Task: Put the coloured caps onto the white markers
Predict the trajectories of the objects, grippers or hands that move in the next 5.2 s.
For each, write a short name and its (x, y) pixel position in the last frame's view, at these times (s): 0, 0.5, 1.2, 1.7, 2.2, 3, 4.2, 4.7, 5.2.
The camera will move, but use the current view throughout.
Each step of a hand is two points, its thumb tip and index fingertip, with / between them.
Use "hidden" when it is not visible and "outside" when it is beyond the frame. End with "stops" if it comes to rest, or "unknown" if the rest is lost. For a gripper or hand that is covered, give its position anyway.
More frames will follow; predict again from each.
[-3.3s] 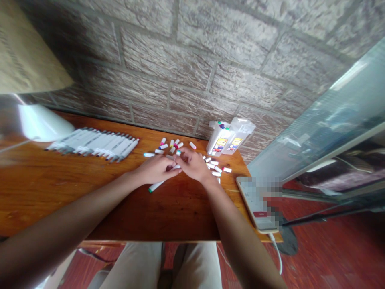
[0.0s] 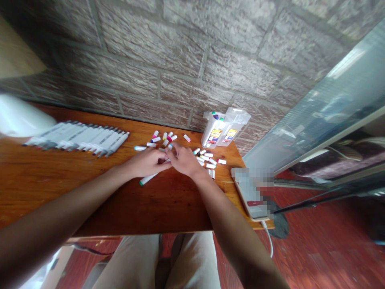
white marker with green end: (155, 173) (155, 173) (154, 175) (154, 181) (155, 179) (158, 176) (160, 159) (162, 160) (161, 157)
white cap with teal end: (170, 147) (170, 147) (170, 148) (173, 153) hidden hidden (185, 129) (185, 131) (179, 143)
white cap with green end: hidden hidden hidden hidden hidden (195, 147) (192, 126) (191, 129) hidden
left hand: (170, 163)/(162, 168) (170, 164)/(162, 168) (169, 165)/(164, 168) (165, 169)/(163, 170) (169, 170)/(165, 172) (173, 170)/(161, 173) (174, 145)/(166, 153) (173, 150)/(166, 156) (172, 147)/(167, 153)
right hand: (165, 149)/(167, 152) (165, 149)/(167, 151) (166, 151)/(169, 149) (157, 173)/(161, 152) (159, 165)/(162, 163) (194, 149)/(194, 146) (190, 128)/(192, 122) (193, 124)/(194, 129) (177, 146)/(178, 144)

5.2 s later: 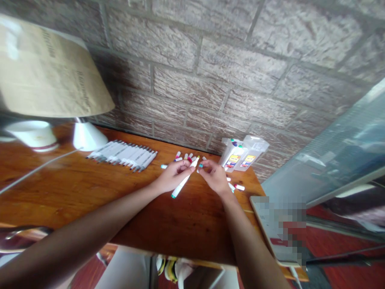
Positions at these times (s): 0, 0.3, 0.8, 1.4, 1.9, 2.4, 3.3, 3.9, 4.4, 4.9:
white marker with green end: (185, 178) (185, 180) (183, 178) (185, 181) (185, 182) (186, 179) (194, 167) (207, 163) (198, 170) (200, 170)
white cap with teal end: (200, 167) (196, 170) (189, 174) stops
white cap with green end: hidden hidden hidden (208, 163) (202, 164) (201, 164) (208, 157) (222, 153) (215, 155) (209, 157)
left hand: (195, 170)/(189, 175) (194, 172)/(188, 177) (191, 173)/(186, 176) (193, 177)/(188, 180) (193, 177)/(188, 180) (193, 177)/(188, 179) (193, 172)/(189, 177) (196, 179)/(196, 172) (196, 178)/(198, 170) (199, 192)/(203, 171)
right hand: (197, 169)/(198, 167) (191, 177)/(190, 176) (200, 175)/(202, 168) (205, 164)/(205, 163) (203, 161)/(203, 158) (202, 161)/(200, 159) (198, 163)/(200, 160) (214, 155)/(220, 154) (199, 162)/(201, 162) (202, 160)/(210, 155)

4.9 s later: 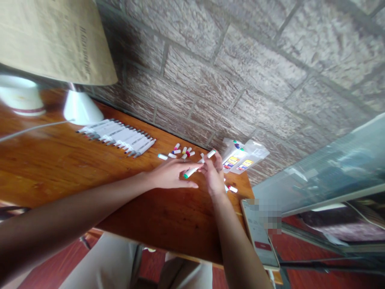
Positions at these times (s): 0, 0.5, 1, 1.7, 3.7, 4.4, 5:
white marker with green end: (200, 165) (209, 178) (208, 180) (203, 157) (240, 147) hidden hidden
white cap with green end: (211, 153) (218, 161) (222, 165) (221, 153) (243, 146) hidden hidden
white cap with pale blue end: (162, 157) (162, 157) (162, 157) (162, 157) (162, 157) (162, 157) (176, 155)
left hand: (196, 187)/(203, 166) (197, 180)/(191, 182) (197, 175)/(182, 182) (193, 163)/(191, 165) (192, 166)/(191, 171) (190, 166)/(186, 170) (180, 148)/(177, 150)
right hand: (205, 155)/(212, 151) (223, 153)/(217, 161) (226, 154)/(220, 168) (200, 155)/(198, 153) (247, 143)/(243, 144) (194, 160)/(190, 166) (187, 166)/(187, 165)

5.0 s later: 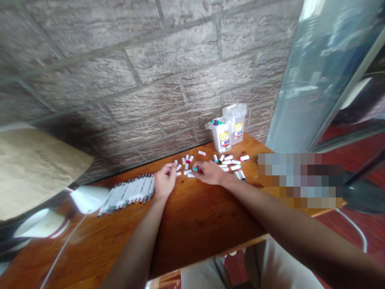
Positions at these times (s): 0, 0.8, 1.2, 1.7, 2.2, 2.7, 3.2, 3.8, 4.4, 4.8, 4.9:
white cap with pale blue end: (177, 173) (178, 175) (178, 176) (180, 178) (181, 181) stops
left hand: (175, 166)/(176, 168) (184, 167)/(184, 172) (165, 161)/(173, 165) (169, 160)/(180, 169) (175, 161)/(184, 172) (177, 162)/(185, 172) (178, 163)/(185, 173) (182, 164)/(185, 172) (185, 165)/(185, 173) stops
right hand: (193, 174)/(193, 173) (191, 177)/(194, 177) (191, 176)/(195, 177) (190, 177)/(194, 178) (190, 177)/(194, 178) (190, 178)/(193, 178) (190, 180)/(193, 178) stops

